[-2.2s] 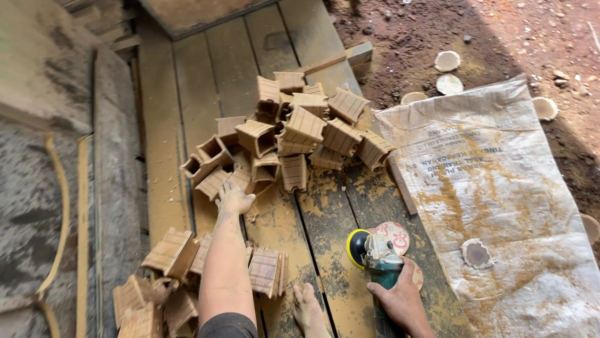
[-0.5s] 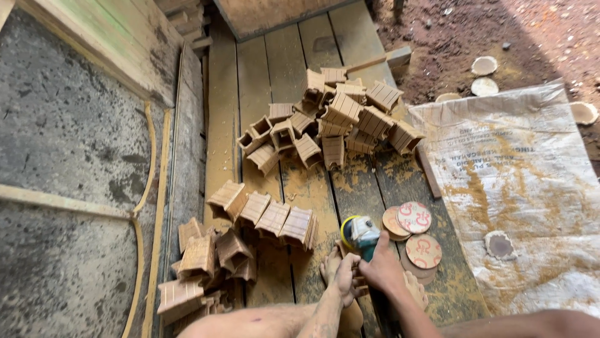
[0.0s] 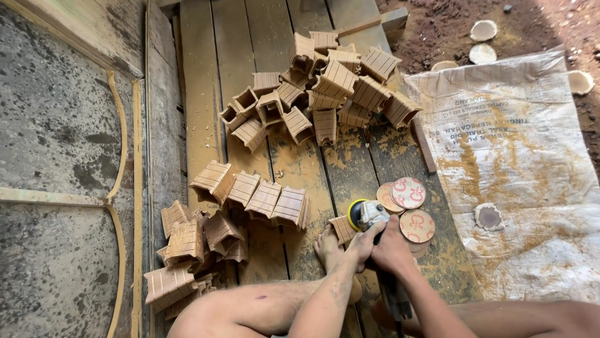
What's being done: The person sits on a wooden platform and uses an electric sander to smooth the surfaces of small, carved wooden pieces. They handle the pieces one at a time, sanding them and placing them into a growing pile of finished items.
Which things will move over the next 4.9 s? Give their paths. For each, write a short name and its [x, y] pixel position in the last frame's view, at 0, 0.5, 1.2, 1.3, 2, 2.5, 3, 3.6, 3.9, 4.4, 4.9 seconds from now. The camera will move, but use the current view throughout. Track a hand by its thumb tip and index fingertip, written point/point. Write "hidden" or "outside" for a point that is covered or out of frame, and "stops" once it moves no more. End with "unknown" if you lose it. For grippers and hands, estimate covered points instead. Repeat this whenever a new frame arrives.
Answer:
electric sander with yellow disc: [371, 221] [373, 221] [366, 220] [376, 219] [360, 219] [386, 218] [379, 225] [367, 222] [348, 226] [357, 227] [351, 232]
carved wooden piece: [342, 228] [342, 228] [342, 228] [342, 228] [342, 228] [354, 224] [347, 236] [344, 221] stops
left hand: [387, 219]/[375, 230] [388, 225]/[380, 236] [379, 222]/[369, 228] [392, 221]/[381, 225] [381, 233]/[361, 237] [354, 238]/[343, 212] [339, 227]/[341, 222] [375, 225]/[353, 230] [366, 230]/[336, 232] [376, 233]/[334, 216] [371, 229]/[357, 242]
right hand: [364, 240]/[391, 219] [364, 243]/[390, 218] [361, 243]/[380, 228] [369, 241]/[397, 220] [351, 245]/[378, 217] [375, 244]/[406, 217] [371, 254]/[400, 226] [357, 246]/[381, 225] [345, 253]/[367, 222] [355, 254]/[372, 228] [350, 261]/[371, 229]

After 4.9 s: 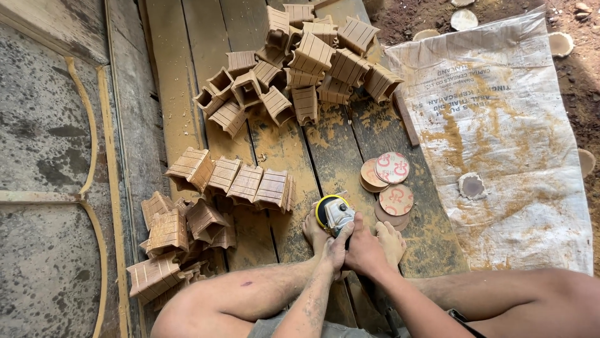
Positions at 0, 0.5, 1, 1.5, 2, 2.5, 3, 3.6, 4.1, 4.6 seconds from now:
electric sander with yellow disc: [338, 217] [339, 211] [392, 202] [374, 210] [337, 208] [345, 207] [349, 213] [364, 201] [351, 201] [378, 198]
carved wooden piece: [333, 208] [336, 209] [338, 210] [336, 214] [333, 211] [329, 208] [324, 205] [324, 205] [324, 208] [333, 221]
left hand: [357, 212]/[346, 227] [354, 203]/[341, 215] [338, 230]/[326, 200] [328, 211]/[329, 201] [348, 198]/[328, 213] [361, 208]/[348, 217] [375, 213]/[360, 219] [382, 204]/[374, 212] [329, 211]/[318, 212] [329, 223]/[329, 205]
right hand: [339, 247]/[359, 212] [338, 239]/[359, 204] [381, 228]/[413, 204] [366, 236]/[393, 207] [335, 234]/[353, 199] [343, 231]/[362, 205] [345, 235]/[362, 216] [360, 222]/[383, 200] [348, 229]/[368, 197] [367, 225]/[399, 197]

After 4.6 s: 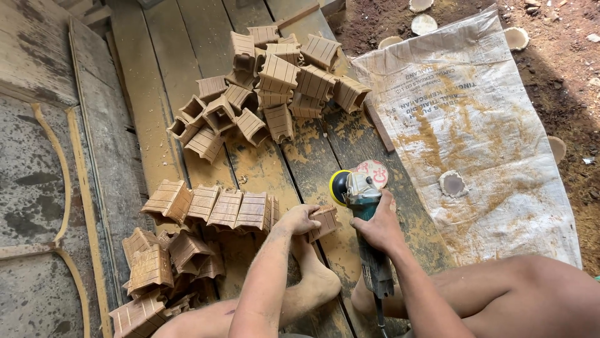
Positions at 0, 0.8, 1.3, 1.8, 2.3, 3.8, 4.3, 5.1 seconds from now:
electric sander with yellow disc: [361, 194] [336, 212] [345, 217] [354, 211] [352, 215] [370, 234] [351, 244] [336, 258]
carved wooden piece: [322, 222] [308, 225] [308, 225] [308, 225] [308, 225] [302, 266] [294, 257] [277, 262]
left hand: [320, 225]/[318, 207] [351, 214]/[343, 235] [364, 220]/[350, 230] [376, 217]/[359, 227] [367, 223]/[355, 229] [330, 258]/[313, 244] [334, 262]/[326, 252] [267, 240]/[310, 241]
right hand: [352, 221]/[380, 191] [335, 236]/[354, 212] [343, 223]/[359, 229] [353, 234]/[371, 218] [349, 237]/[370, 215] [371, 266]/[387, 223] [355, 273]/[364, 232] [344, 290]/[353, 241]

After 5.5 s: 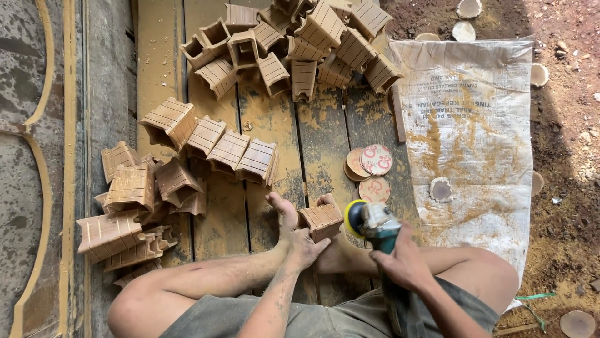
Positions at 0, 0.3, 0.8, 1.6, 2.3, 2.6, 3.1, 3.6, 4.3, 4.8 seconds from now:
electric sander with yellow disc: [379, 226] [365, 224] [372, 226] [380, 229] [362, 215] [337, 232] [343, 234] [344, 238] [386, 225] [353, 219]
carved wooden piece: [322, 221] [318, 214] [321, 220] [320, 220] [313, 216] [300, 218] [312, 211] [314, 215] [320, 223] [308, 217]
left hand: [328, 238]/[324, 239] [327, 234]/[318, 240] [328, 235]/[321, 227] [321, 228]/[316, 215] [323, 233]/[316, 222] [310, 225]/[316, 223] [320, 238]/[315, 240] [321, 238]/[321, 231] [333, 239]/[317, 235] [326, 229]/[315, 217]
right hand: [371, 250]/[394, 223] [365, 252]/[381, 223] [371, 253]/[391, 225] [376, 255]/[401, 223] [360, 243]/[376, 217] [344, 259]/[355, 221] [348, 261]/[362, 220] [351, 266]/[362, 226] [384, 251]/[402, 225] [353, 252]/[370, 216]

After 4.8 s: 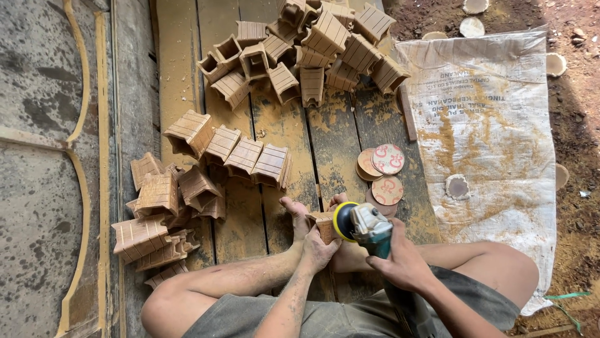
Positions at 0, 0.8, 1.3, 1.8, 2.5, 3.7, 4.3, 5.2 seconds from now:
electric sander with yellow disc: [369, 228] [361, 238] [368, 236] [384, 232] [398, 240] [366, 219] [381, 228] [394, 219]
carved wooden piece: [324, 226] [320, 226] [326, 228] [332, 231] [331, 229] [325, 216] [333, 228] [331, 217]
left hand: [343, 239]/[331, 227] [342, 246]/[334, 243] [337, 247]/[332, 251] [342, 245]/[337, 241] [333, 237]/[329, 228] [339, 238]/[329, 236] [341, 233]/[332, 237] [335, 231]/[329, 226]
right hand: [370, 261]/[387, 225] [364, 266]/[377, 229] [371, 265]/[384, 230] [383, 260]/[397, 228] [394, 267]/[417, 240] [367, 251]/[380, 220] [379, 251]/[396, 223] [389, 245]/[409, 221]

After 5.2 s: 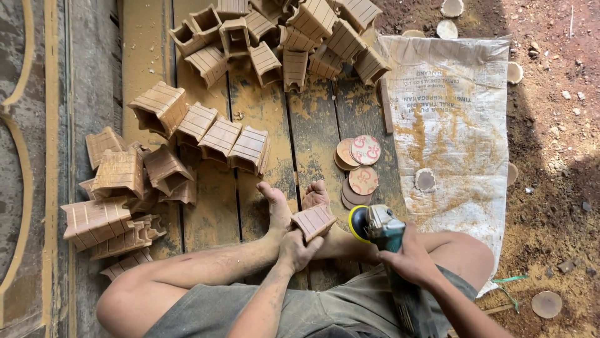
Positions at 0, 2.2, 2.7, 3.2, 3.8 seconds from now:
electric sander with yellow disc: [382, 228] [356, 227] [366, 220] [354, 225] [371, 227]
carved wooden piece: [314, 222] [257, 161] stops
left hand: [319, 238]/[311, 232] [313, 242]/[310, 220] [321, 242]/[317, 230] [320, 243]/[319, 236] [321, 245]/[314, 245]
right hand: [378, 255]/[396, 231] [354, 255]/[372, 221] [362, 246]/[379, 225] [355, 255]/[371, 222] [367, 252]/[386, 224]

